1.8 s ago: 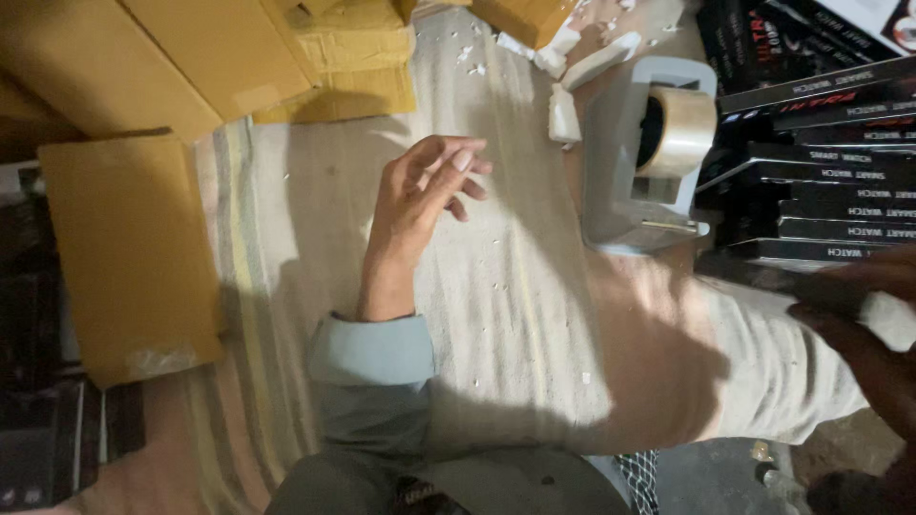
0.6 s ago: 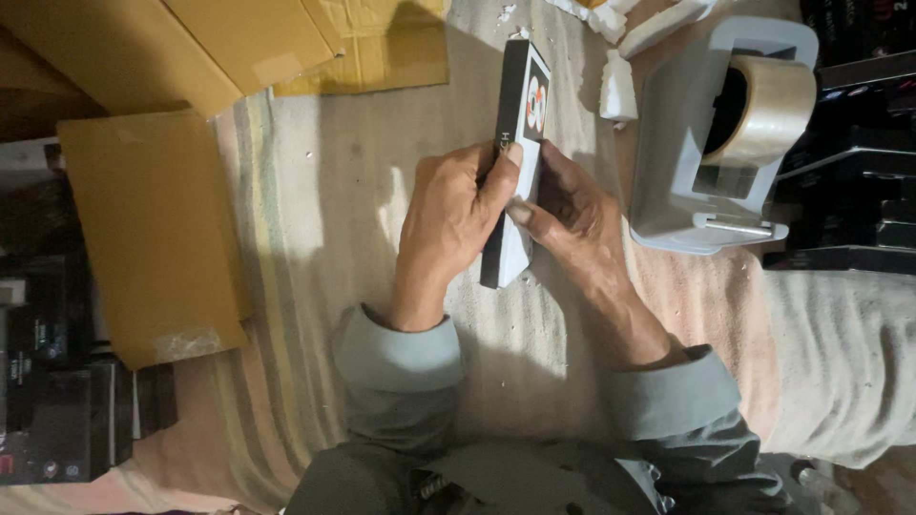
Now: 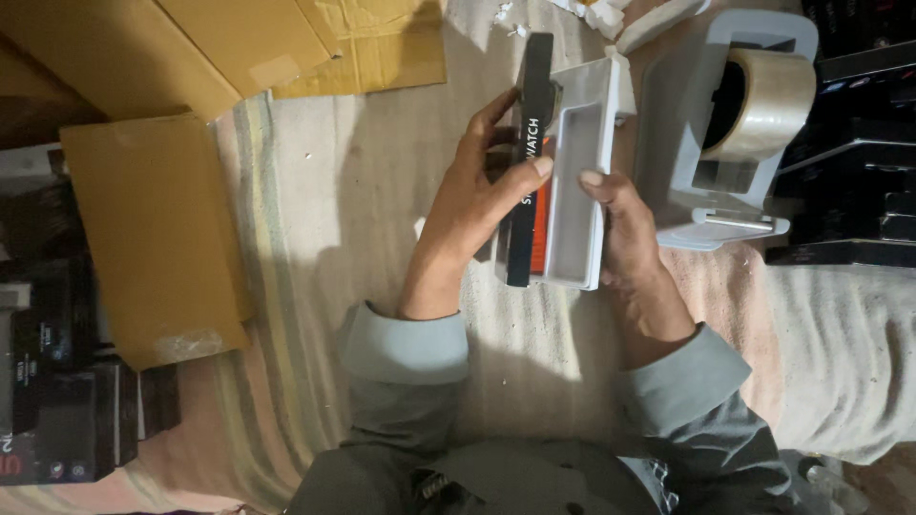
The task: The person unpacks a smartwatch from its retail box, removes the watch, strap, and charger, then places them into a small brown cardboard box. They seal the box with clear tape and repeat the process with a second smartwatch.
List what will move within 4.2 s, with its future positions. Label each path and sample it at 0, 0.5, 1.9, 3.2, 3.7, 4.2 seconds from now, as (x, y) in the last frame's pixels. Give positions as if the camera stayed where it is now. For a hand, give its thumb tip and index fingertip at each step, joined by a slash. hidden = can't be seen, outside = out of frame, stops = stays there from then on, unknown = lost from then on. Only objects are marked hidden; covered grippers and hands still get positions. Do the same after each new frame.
black smartwatch box lid: (530, 160) (413, 149) (359, 165) stops
white smartwatch box tray: (575, 175) (591, 160) (444, 169) (492, 201) (507, 205) (511, 210)
smartwatch body: hidden (547, 129) (554, 139) (638, 190) (575, 175) (613, 147)
long orange watch strap: (542, 215) (562, 227) (602, 210) stops
left hand: (539, 165)/(511, 93) (459, 176)/(412, 97) (414, 137)/(415, 123) (459, 126)/(480, 143) (477, 130)/(481, 171) (483, 132)/(489, 173)
right hand: (590, 182)/(556, 166) (619, 205)/(624, 146) (585, 134)/(560, 109) (721, 123)/(591, 159) (566, 169)/(582, 160) (609, 150)/(607, 121)

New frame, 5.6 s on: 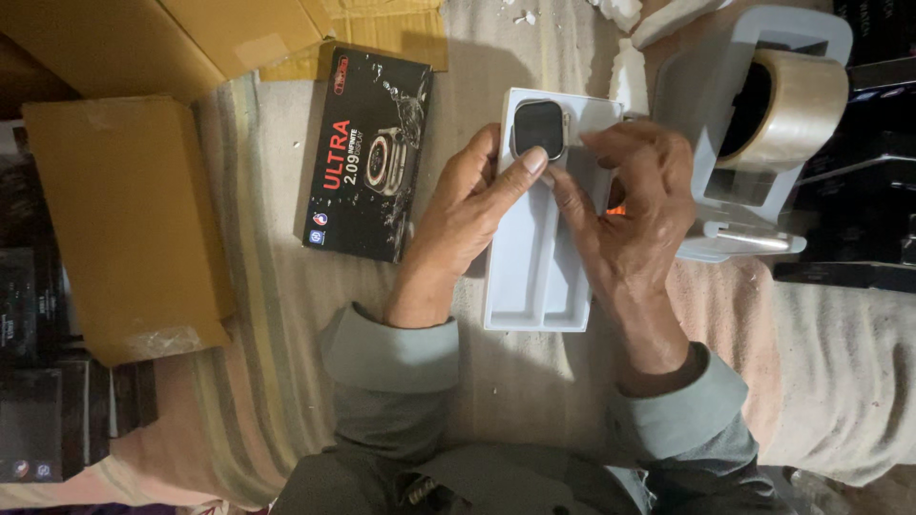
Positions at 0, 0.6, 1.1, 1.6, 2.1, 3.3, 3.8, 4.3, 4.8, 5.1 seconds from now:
white smartwatch box tray: (548, 212) (464, 170) (460, 164) (471, 167) (492, 171) (426, 160) (444, 164) (513, 181) (432, 164) (436, 168)
smartwatch body: (538, 130) (423, 99) (420, 96) (430, 100) (459, 104) (376, 90) (397, 97) (481, 110) (375, 93) (382, 95)
white charging cable: (600, 210) (600, 210) (568, 195) (568, 193) (526, 203) (420, 175) (432, 183) (490, 229) (433, 206) (434, 211)
long orange watch strap: (615, 209) (615, 209) (615, 209) (615, 209) hidden (569, 208) (568, 199) (542, 211) (464, 171) (468, 177)
short orange strap with buckle: (577, 275) (577, 275) (577, 275) (577, 275) (577, 275) (577, 275) (577, 275) (577, 275) (577, 275) (564, 292)
left hand: (540, 158)/(546, 143) (432, 113)/(436, 100) (400, 105)/(434, 104) (397, 124)/(420, 102) (438, 113)/(469, 106) (412, 129)/(373, 85) (417, 122)/(409, 101) (459, 118)/(479, 125) (355, 99)/(379, 110) (361, 105)/(390, 111)
right hand: (550, 177)/(586, 159) (642, 158)/(634, 141) (566, 206)/(584, 179) (581, 216)/(601, 202) (553, 227)/(552, 195) (578, 217)/(606, 197) (572, 199)/(583, 191) (554, 202)/(565, 208) (562, 230)/(586, 212) (552, 249)/(563, 230)

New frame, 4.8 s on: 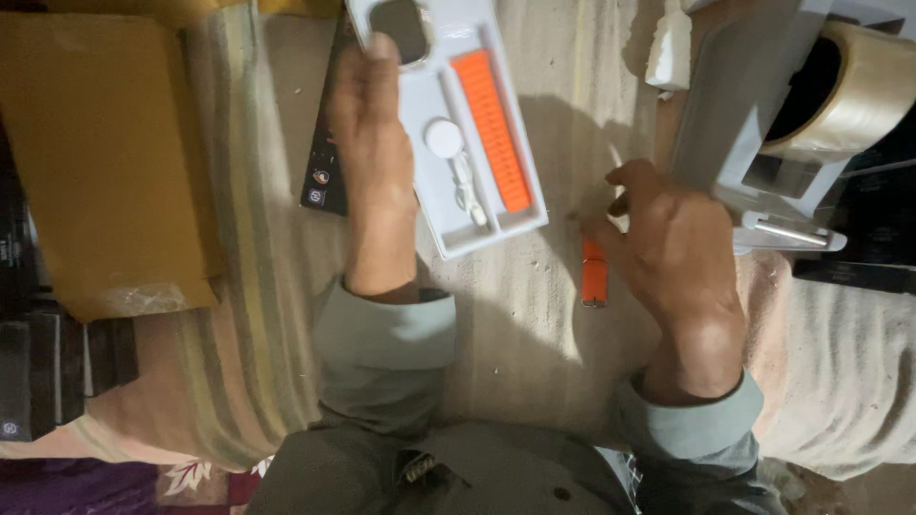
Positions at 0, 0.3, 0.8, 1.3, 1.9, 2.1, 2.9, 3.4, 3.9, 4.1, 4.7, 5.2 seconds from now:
black smartwatch box lid: (331, 122) (331, 122) (331, 122) (331, 122) (331, 122) (331, 122) (331, 122) (331, 122) (382, 104) (392, 103) (557, 116) (585, 115)
white smartwatch box tray: (455, 122) (459, 126) (457, 122) (493, 126) (516, 137) (516, 146) (545, 192) (526, 155) (573, 119) (577, 116) (591, 144) hidden
smartwatch body: (399, 30) (408, 34) (413, 35) (459, 40) (484, 54) (490, 60) (564, 114) (506, 67) (569, 28) (579, 22) hidden hidden
white charging cable: (457, 167) (459, 172) (455, 176) (489, 181) (507, 196) (501, 199) (505, 241) (502, 210) (533, 168) (536, 164) hidden hidden
long orange watch strap: (492, 132) (497, 138) (493, 142) (527, 149) (548, 170) (544, 176) (545, 253) (549, 183) (586, 149) (590, 147) (575, 161) hidden
short orange strap with buckle: (594, 267) (587, 276) (562, 179) (621, 137) (565, 160) (615, 141) (547, 258) (549, 195) (580, 167) (588, 165) (586, 187) hidden
left hand: (377, 34)/(401, 52) (384, 42)/(414, 54) (389, 46)/(418, 48) (441, 48)/(453, 67) (463, 60)/(486, 71) (469, 62)/(483, 84) (548, 107)/(547, 124) (481, 67)/(509, 67) (435, 137)/(322, 40) (435, 124)/(342, 40) (569, 121)/(508, 40) (579, 139)/(578, 56)
right hand: (588, 208)/(616, 191) (573, 228)/(588, 209) (588, 183)/(560, 169) (628, 146)/(631, 133) (593, 162)/(597, 155) (650, 132)/(647, 131) (571, 202)/(556, 195) (554, 179)/(569, 143) (592, 145)/(598, 124) (598, 139)/(603, 119) (587, 152)/(591, 116) (608, 130)/(578, 117)

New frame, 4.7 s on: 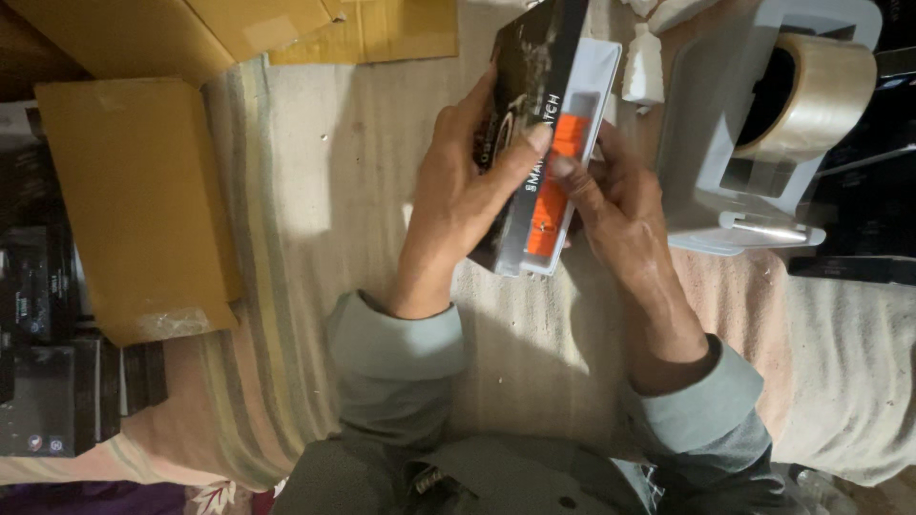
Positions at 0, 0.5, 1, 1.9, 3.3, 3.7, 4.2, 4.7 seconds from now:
black smartwatch box lid: (527, 136) (556, 132) (540, 151) (552, 149) (552, 149) (552, 149) (552, 149) (779, 108)
small brown cardboard box: (261, 21) (261, 21) (261, 21) (475, 41) (473, 262) (442, 238) (406, 242) (394, 254)
left hand: (539, 139)/(482, 70) (556, 154)/(545, 80) (261, 31)/(286, 14) (478, 136)/(494, 99) (496, 140)/(502, 94) (415, 109)/(402, 99) (376, 120)/(372, 84) (446, 111)/(413, 83)
right hand: (565, 165)/(568, 131) (580, 144)/(554, 134) (543, 159)/(606, 110) (550, 173)/(560, 105) (564, 183)/(572, 136) (521, 208)/(547, 221) (531, 181)/(583, 117) (750, 161)/(749, 124)

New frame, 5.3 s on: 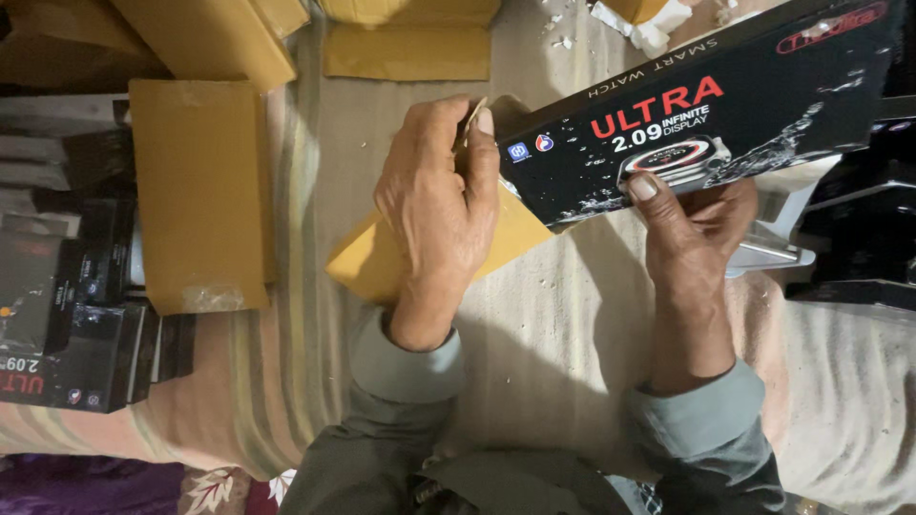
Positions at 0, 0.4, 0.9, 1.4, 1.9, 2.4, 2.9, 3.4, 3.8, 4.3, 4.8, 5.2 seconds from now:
black smartwatch box lid: (694, 126) (648, 140) (544, 160) (533, 197) (574, 164) (576, 190) (573, 222) hidden hidden hidden hidden hidden
small brown cardboard box: (444, 226) (452, 231) (450, 235) (521, 217) (553, 194) (554, 211) (553, 226) (540, 218) (518, 225) (561, 209) stops
piece of clear tape: hidden hidden hidden hidden hidden hidden hidden hidden hidden hidden (809, 221) (801, 276)
left hand: (478, 128)/(471, 104) (500, 123)/(493, 117) (477, 125)/(475, 120) (460, 162)/(454, 137) (510, 142)/(511, 124) (523, 161)/(517, 157) (513, 174)/(528, 140) (540, 170)/(521, 157) (583, 256)/(598, 143) (613, 276)/(671, 224) (725, 277)/(675, 194) (720, 271)/(675, 207)
right hand: (636, 176)/(655, 160) (595, 190)/(638, 146) (557, 213)/(600, 151) (567, 259)/(624, 212) (619, 225)/(641, 164) (657, 249)/(695, 195) (643, 224)/(641, 202) (593, 227)/(604, 204) (612, 183)/(610, 174) (832, 268)/(848, 263) (825, 231)/(868, 214) (800, 301)/(855, 292)

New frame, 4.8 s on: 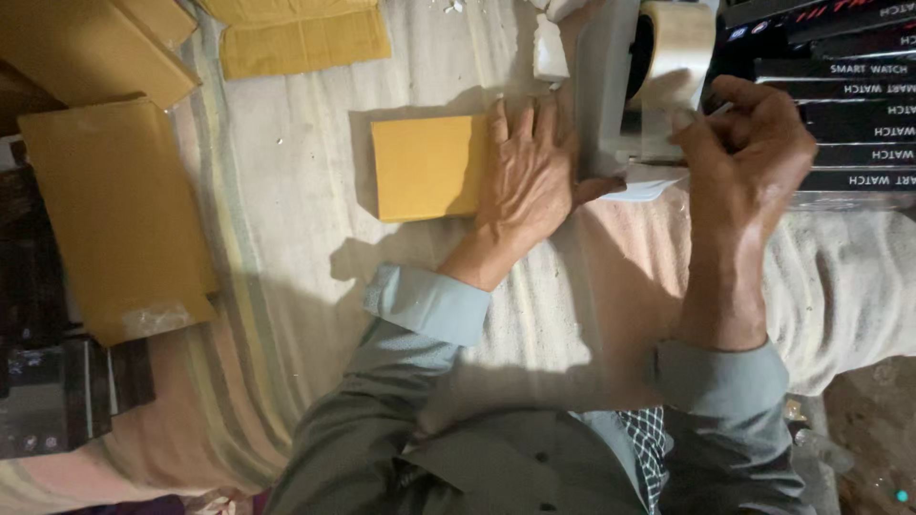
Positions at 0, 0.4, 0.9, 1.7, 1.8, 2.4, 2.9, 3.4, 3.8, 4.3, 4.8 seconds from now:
small brown cardboard box: (465, 166) (465, 166) (465, 166) (465, 166) (465, 166) (416, 190) (387, 225) (388, 224) (387, 228) (345, 209) (434, 151)
piece of clear tape: (673, 112) (674, 163) (657, 208) (638, 225) (639, 225) (599, 260) (506, 190) (465, 204) (469, 218) (409, 164) (425, 78)
left hand: (625, 187)/(568, 120) (620, 183)/(571, 133) (618, 189)/(577, 127) (640, 201)/(621, 209) (641, 206)/(616, 222) (459, 257)/(449, 140) (477, 271)/(471, 183) (487, 270)/(463, 180) (487, 272)/(463, 187) (447, 193)/(387, 115) (512, 129)/(361, 44)
right hand: (686, 117)/(719, 93) (678, 187)/(719, 166) (670, 230)/(687, 207) (634, 238)/(635, 236) (633, 244)/(633, 240) (625, 271)/(619, 275) (534, 191)/(536, 197) (489, 203)/(504, 208) (470, 218)/(497, 201) (459, 230)/(476, 182) (470, 166)/(486, 54)

